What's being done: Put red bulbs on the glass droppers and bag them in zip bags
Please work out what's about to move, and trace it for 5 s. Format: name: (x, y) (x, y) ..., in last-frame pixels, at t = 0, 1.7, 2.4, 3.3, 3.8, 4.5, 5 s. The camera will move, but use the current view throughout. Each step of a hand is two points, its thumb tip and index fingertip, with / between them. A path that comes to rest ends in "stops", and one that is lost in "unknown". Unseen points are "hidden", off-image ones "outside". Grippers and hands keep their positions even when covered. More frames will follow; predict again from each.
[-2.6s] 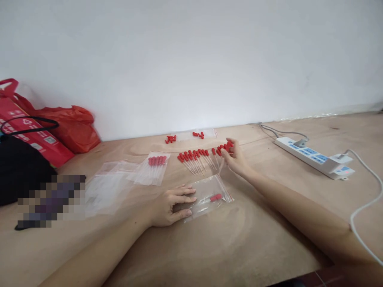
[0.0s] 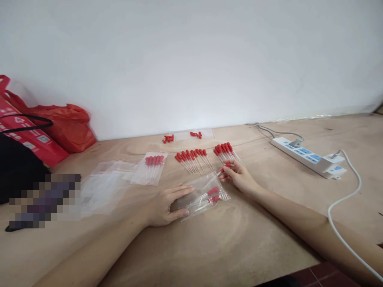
glass dropper with red bulb: (220, 172) (202, 191) (202, 191) hidden hidden hidden hidden
glass dropper with red bulb: (208, 159) (208, 159) (224, 165) (208, 183) (202, 186) hidden hidden
left hand: (188, 212)/(196, 190) (187, 213)/(195, 196) (187, 213)/(194, 195) (187, 211)/(195, 188) (188, 211)/(195, 190) (188, 212)/(194, 193) (187, 212)/(197, 198)
right hand: (222, 167)/(224, 163) (213, 161)/(211, 158) (223, 155)/(227, 144) (213, 181)/(211, 181) (212, 183)/(209, 183) (211, 181)/(209, 182) (206, 157)/(205, 153)

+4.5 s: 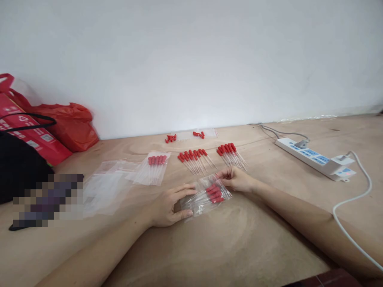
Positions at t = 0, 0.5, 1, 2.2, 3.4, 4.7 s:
clear zip bag: (205, 197) (205, 195) (206, 195) (205, 195) (192, 224) (164, 164)
glass dropper with red bulb: (208, 158) (210, 158) (229, 161) (206, 188) hidden hidden
left hand: (192, 214)/(199, 194) (192, 214)/(202, 200) (192, 213)/(201, 196) (192, 212)/(201, 190) (200, 205)/(197, 178) (128, 164)/(120, 163)
right hand: (215, 183)/(214, 183) (209, 157)/(209, 153) (229, 153)/(234, 140) (213, 178)/(213, 182) (199, 190)/(199, 190) (207, 185)/(205, 184)

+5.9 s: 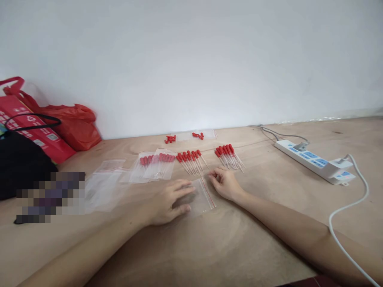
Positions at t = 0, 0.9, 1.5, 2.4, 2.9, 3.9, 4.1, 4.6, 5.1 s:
glass dropper with red bulb: (202, 159) (219, 160) (216, 173) (198, 196) (193, 202) (194, 201) (195, 201) stops
glass dropper with red bulb: hidden hidden (198, 161) (198, 161) (198, 161) (198, 161) (198, 161) (198, 161) (211, 162)
left hand: (189, 207)/(196, 190) (187, 211)/(194, 205) (186, 215)/(196, 200) (186, 214)/(196, 196) (187, 214)/(196, 196) (186, 211)/(195, 199) (184, 209)/(189, 205) (183, 212)/(187, 206) (184, 213)/(192, 203)
right hand: (212, 177)/(209, 179) (216, 157)/(218, 141) (221, 167)/(223, 163) (210, 190)/(211, 188) (207, 197)/(205, 192) (205, 200)/(207, 182) (206, 196)/(208, 181) (200, 157)/(202, 153) unknown

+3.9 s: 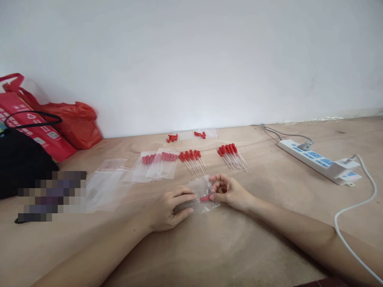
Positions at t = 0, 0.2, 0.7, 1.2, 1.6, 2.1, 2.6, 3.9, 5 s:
glass dropper with red bulb: (202, 160) (202, 160) (202, 160) (216, 162) (230, 163) (219, 178) (207, 191) (204, 196) (204, 196)
glass dropper with red bulb: hidden hidden hidden hidden (200, 159) (200, 159) (200, 159) (200, 159) (226, 170)
left hand: (190, 211)/(198, 199) (188, 209)/(193, 204) (187, 212)/(191, 206) (188, 213)/(196, 202) (188, 209)/(201, 200) (189, 210)/(201, 193) (189, 210)/(201, 193) (190, 211)/(203, 198) (191, 214)/(201, 193)
right hand: (209, 200)/(211, 182) (210, 196)/(212, 180) (203, 156)/(204, 153) unknown

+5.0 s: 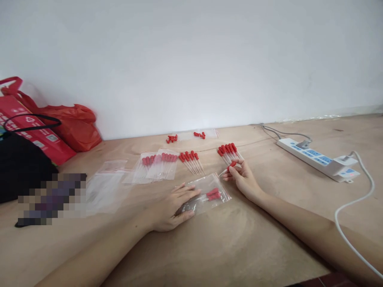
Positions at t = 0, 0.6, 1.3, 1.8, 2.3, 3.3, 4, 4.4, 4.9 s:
glass dropper with red bulb: (226, 170) (206, 190) (202, 191) (202, 191) (202, 191) hidden hidden hidden hidden
glass dropper with red bulb: (199, 162) (199, 162) (199, 162) (198, 160) (223, 159) (207, 186) (203, 187) hidden hidden
glass dropper with red bulb: hidden hidden hidden hidden (195, 162) (195, 162) (195, 162) (196, 161) (228, 163)
right hand: (229, 166)/(233, 162) (214, 188)/(213, 190) (210, 163)/(212, 163) (197, 159)/(198, 155) (223, 153)/(230, 142) (216, 181)/(215, 180) (216, 166)/(213, 165) (195, 161)/(193, 154) (230, 155)/(234, 145)

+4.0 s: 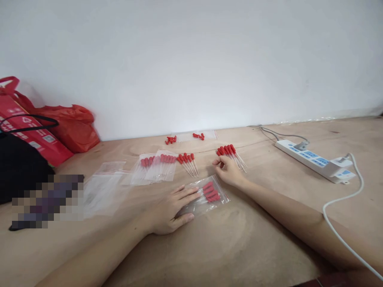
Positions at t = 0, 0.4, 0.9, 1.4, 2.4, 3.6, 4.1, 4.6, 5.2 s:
clear zip bag: (203, 196) (204, 197) (203, 196) (203, 196) (203, 196) (198, 209) (159, 173) (169, 164) (170, 163)
glass dropper with red bulb: (195, 163) (195, 162) (227, 164) (223, 175) (201, 190) hidden hidden hidden hidden
left hand: (192, 216)/(203, 195) (192, 218)/(202, 194) (192, 215)/(200, 191) (192, 216)/(201, 191) (192, 215)/(203, 196) (211, 202)/(206, 191) (164, 164)/(156, 157) (171, 158)/(158, 149) (122, 187)/(109, 182)
right hand: (215, 168)/(212, 167) (194, 162)/(192, 155) (229, 157)/(233, 147) (227, 168)/(229, 164) (216, 184)/(215, 181) (215, 187)/(211, 177) (217, 184)/(215, 175) (216, 188)/(213, 178) (197, 174)/(196, 170)

